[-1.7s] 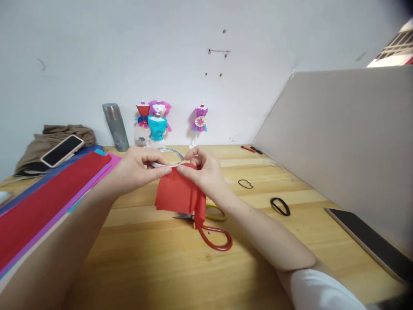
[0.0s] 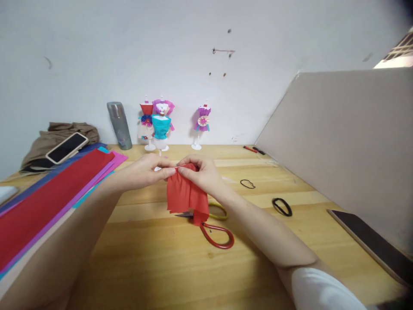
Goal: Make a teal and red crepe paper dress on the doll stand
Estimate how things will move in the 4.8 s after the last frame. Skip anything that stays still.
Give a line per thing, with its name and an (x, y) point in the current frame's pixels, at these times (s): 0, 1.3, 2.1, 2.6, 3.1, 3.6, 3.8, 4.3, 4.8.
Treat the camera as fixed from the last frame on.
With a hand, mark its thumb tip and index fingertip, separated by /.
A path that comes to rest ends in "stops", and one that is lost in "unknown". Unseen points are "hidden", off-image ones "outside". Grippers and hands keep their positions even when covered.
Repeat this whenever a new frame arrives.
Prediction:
white tape roll: (166, 168) (170, 158) (172, 162) (172, 162) (172, 162) (170, 161) (170, 163) stops
left hand: (178, 170)/(171, 180) (173, 168)/(162, 176) (172, 170)/(165, 179) (170, 171)/(160, 180) (169, 172)/(161, 180) (168, 171)/(162, 179) (168, 172)/(162, 180) (169, 174)/(162, 182) (171, 174)/(164, 184)
right hand: (178, 168)/(177, 170) (182, 167)/(185, 173) (180, 169)/(181, 174) (180, 169)/(184, 173) (182, 172)/(183, 173) (181, 172)/(183, 172) (181, 178)/(183, 179) (181, 177)/(178, 179) (178, 178)/(178, 182)

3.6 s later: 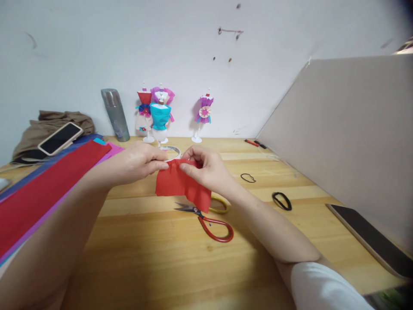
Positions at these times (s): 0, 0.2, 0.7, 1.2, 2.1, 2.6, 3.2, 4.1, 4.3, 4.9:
red crepe paper piece: (183, 183) (184, 185) (186, 189) (187, 191) (187, 190) (185, 190) (185, 189) (187, 193) (186, 192) (183, 191)
left hand: (167, 164)/(160, 172) (167, 165)/(160, 174) (168, 168)/(160, 175) (170, 167)/(162, 178) (166, 168)/(157, 177) (166, 168)/(158, 176) (165, 166)/(154, 175) (162, 170)/(144, 177) stops
right hand: (181, 165)/(182, 165) (181, 172)/(183, 172) (181, 170)/(178, 172) (178, 171)/(177, 176) (178, 167)/(186, 170) (175, 167)/(185, 171) (176, 171)/(186, 172) (180, 172)/(184, 176) (178, 172)/(178, 176) (177, 171)/(178, 172)

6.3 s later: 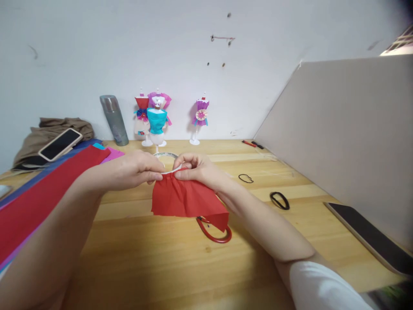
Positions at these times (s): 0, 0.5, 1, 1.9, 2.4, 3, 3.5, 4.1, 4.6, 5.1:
red crepe paper piece: (187, 197) (181, 196) (172, 193) (177, 189) (176, 190) (174, 188) stops
white tape roll: (166, 162) (171, 161) (168, 164) (168, 155) stops
left hand: (164, 176)/(156, 186) (174, 162)/(156, 174) (166, 164)/(151, 174) (170, 159)/(167, 169) (170, 160)/(167, 170) (170, 162)/(167, 171) (173, 164)/(168, 172) (166, 160)/(162, 169) (167, 161)/(165, 170) unknown
right hand: (173, 177)/(177, 171) (169, 174)/(173, 170) (167, 174)/(165, 166) (173, 170)/(176, 173) (173, 168)/(175, 170) (172, 167)/(179, 170) (172, 167)/(183, 169) (172, 164)/(184, 168) (174, 169)/(176, 170) (173, 169)/(176, 170)

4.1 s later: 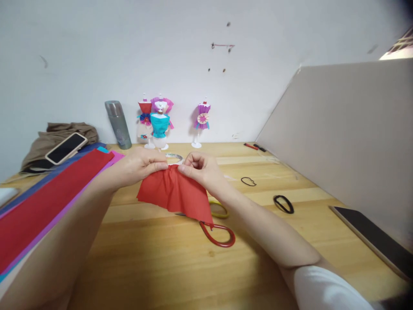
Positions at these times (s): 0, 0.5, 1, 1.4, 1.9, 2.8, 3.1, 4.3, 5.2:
red crepe paper piece: (176, 190) (176, 191) (176, 191) (175, 191) (176, 190) (179, 198) (178, 184) (185, 166) (180, 198)
white tape roll: (172, 159) (171, 159) (171, 159) (172, 160) (173, 160) (171, 162) (173, 154) (186, 138) (173, 166)
right hand: (176, 168)/(187, 171) (177, 172)/(179, 173) (176, 173)/(179, 174) (176, 171)/(182, 173) (176, 170)/(188, 171) (173, 175)/(179, 171) (181, 163)/(185, 163) (192, 149)/(196, 152) (172, 175)/(175, 174)

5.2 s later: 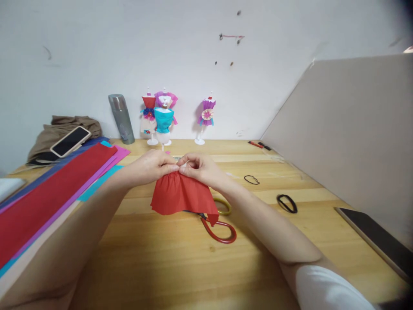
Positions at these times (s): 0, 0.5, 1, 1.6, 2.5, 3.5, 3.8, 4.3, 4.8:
red crepe paper piece: (183, 194) (174, 189) (173, 193) (185, 160) (185, 155) (178, 183) (182, 190) (182, 189) (180, 191)
white tape roll: (176, 161) (179, 162) (182, 166) (188, 132) (185, 126) (172, 157) (181, 162) (182, 164) (177, 162)
right hand: (176, 171)/(178, 170) (178, 177)/(171, 164) (175, 177)/(173, 173) (191, 144)/(195, 151) (196, 141)/(198, 149) (179, 163)/(185, 169) (177, 168)/(185, 173) (185, 149)/(180, 168) (178, 163)/(178, 170)

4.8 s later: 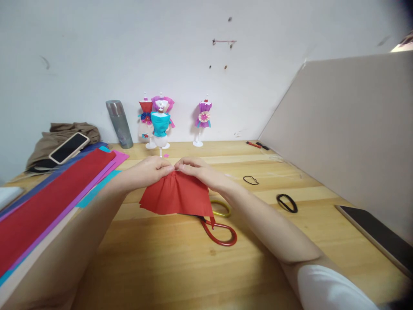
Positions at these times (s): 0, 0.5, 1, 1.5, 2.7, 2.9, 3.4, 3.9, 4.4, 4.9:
red crepe paper piece: (178, 195) (193, 198) (195, 199) (177, 187) (178, 188) (179, 188) (176, 187) (175, 187) (181, 186) (177, 184)
white tape roll: (175, 165) (171, 163) (175, 163) (176, 161) (175, 161) (175, 161) (177, 160) (178, 159) (176, 156) (178, 155)
left hand: (177, 168)/(168, 180) (178, 174)/(177, 181) (178, 172)/(178, 178) (175, 161)/(170, 174) (173, 159)/(161, 173) (173, 160)/(162, 174) (173, 159)/(158, 170) (174, 159)/(162, 173) (178, 160)/(170, 172) (175, 158)/(173, 169)
right hand: (175, 166)/(176, 173) (184, 169)/(174, 159) (186, 145)/(173, 164) (176, 160)/(186, 167) (178, 169)/(180, 169) (177, 169)/(182, 168) (178, 167)/(186, 166) (177, 167)/(188, 166) (178, 167)/(191, 166) (178, 162)/(190, 166)

